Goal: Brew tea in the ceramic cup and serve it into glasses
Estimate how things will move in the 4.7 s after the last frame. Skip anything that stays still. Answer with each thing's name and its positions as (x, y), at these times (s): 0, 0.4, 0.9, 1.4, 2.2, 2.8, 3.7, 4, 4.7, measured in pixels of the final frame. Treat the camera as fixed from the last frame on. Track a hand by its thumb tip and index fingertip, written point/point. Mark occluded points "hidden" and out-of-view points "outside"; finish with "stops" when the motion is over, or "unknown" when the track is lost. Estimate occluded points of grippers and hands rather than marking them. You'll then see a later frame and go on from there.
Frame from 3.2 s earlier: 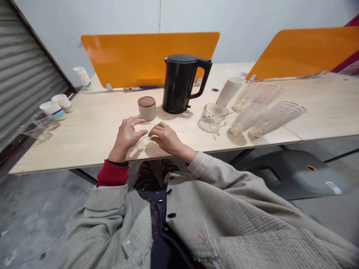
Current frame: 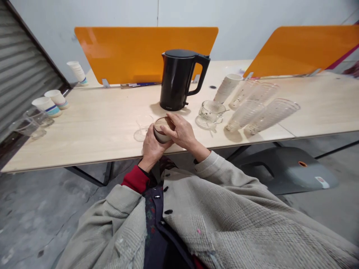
beige ceramic tea jar: (162, 135) (161, 137) (158, 139) (149, 139) stops
round wooden lid: (163, 126) (162, 126) (163, 122) (181, 128) stops
long gold spoon: (219, 113) (219, 113) (219, 113) (219, 113) (218, 112) (199, 112) (161, 126) stops
left hand: (173, 139)/(155, 122) (170, 140)/(155, 123) (168, 145)/(151, 128) (157, 146)/(139, 129) stops
right hand: (157, 127)/(162, 115) (153, 133)/(158, 119) (155, 124)/(157, 115) (174, 132)/(180, 123) (223, 102)/(218, 110) (217, 109)/(207, 112) (170, 117)/(166, 122) (171, 115)/(167, 121) (175, 112)/(172, 118)

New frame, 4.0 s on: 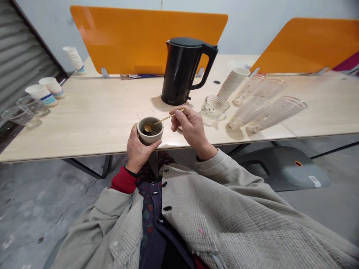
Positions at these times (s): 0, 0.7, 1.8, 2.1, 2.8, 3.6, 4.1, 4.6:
long gold spoon: (165, 119) (166, 118) (166, 117) (165, 119) (161, 106) (228, 92) (223, 108) (224, 108)
right hand: (174, 109)/(169, 116) (178, 105)/(174, 112) (180, 104)/(178, 112) (176, 108)/(173, 115) (169, 98)/(166, 103) (252, 83)/(240, 94) (231, 100)/(229, 103) (181, 125)/(186, 113)

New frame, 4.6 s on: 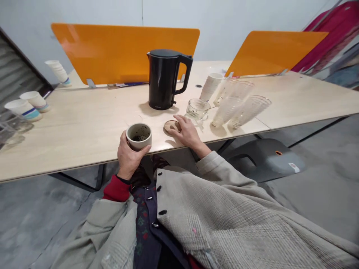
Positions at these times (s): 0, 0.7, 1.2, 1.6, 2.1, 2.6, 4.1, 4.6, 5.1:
beige ceramic tea jar: (139, 138) (139, 142) (137, 145) (143, 142) (143, 104) (129, 111) stops
round wooden lid: (172, 127) (146, 132) (138, 137) (145, 132) (145, 92) (129, 101) stops
black electric kettle: (163, 79) (163, 79) (163, 79) (163, 79) (163, 79) (163, 79) (165, 82) (162, 82) (167, 90)
left hand: (148, 146)/(128, 130) (152, 148)/(133, 131) (151, 148)/(133, 131) (148, 151)/(131, 129) (119, 141)/(116, 135) (121, 143)/(117, 136) (140, 130)/(124, 112) (140, 132)/(122, 113) (135, 133)/(127, 121)
right hand: (169, 128)/(173, 117) (137, 145)/(136, 122) (130, 147)/(129, 129) (138, 143)/(136, 125) (139, 98)/(142, 83) (125, 108)/(124, 97) (186, 66)/(187, 68) (178, 59)/(179, 72) (183, 70)/(184, 81)

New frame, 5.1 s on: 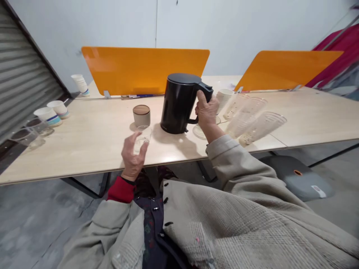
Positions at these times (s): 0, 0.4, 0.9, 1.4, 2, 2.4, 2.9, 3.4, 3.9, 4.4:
black electric kettle: (179, 103) (184, 117) (188, 124) (187, 131) (183, 130) (182, 130) stops
left hand: (147, 142)/(140, 130) (177, 139)/(160, 122) (190, 148)/(171, 130) (197, 158)/(179, 138) (193, 158)/(178, 138) (191, 157)/(178, 139) (190, 156)/(177, 138) (192, 157)/(178, 139) (190, 156)/(176, 138) (190, 156)/(175, 137)
right hand: (197, 86)/(196, 95) (215, 96)/(215, 109) (212, 98)/(225, 107) (197, 97)/(210, 105) (182, 95)/(194, 103) (179, 92)/(189, 101) (176, 93)/(187, 101) (179, 92)/(187, 100) (182, 92)/(192, 100) (178, 94)/(187, 101)

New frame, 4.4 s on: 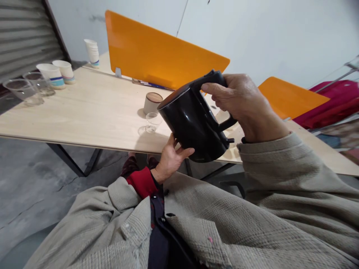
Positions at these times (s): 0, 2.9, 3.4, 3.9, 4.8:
black electric kettle: (193, 123) hidden hidden hidden (188, 88)
left hand: (199, 148)/(184, 130) (151, 116)/(154, 117) (137, 112)/(136, 110) (138, 118)/(135, 115) (140, 123)/(139, 118)

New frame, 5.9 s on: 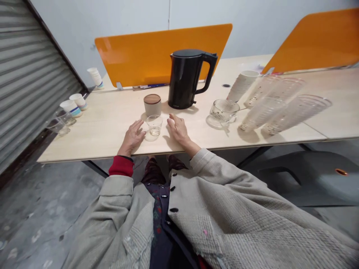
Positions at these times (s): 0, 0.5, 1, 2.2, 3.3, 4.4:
right hand: (168, 119)/(166, 115) (166, 131)/(168, 124) stops

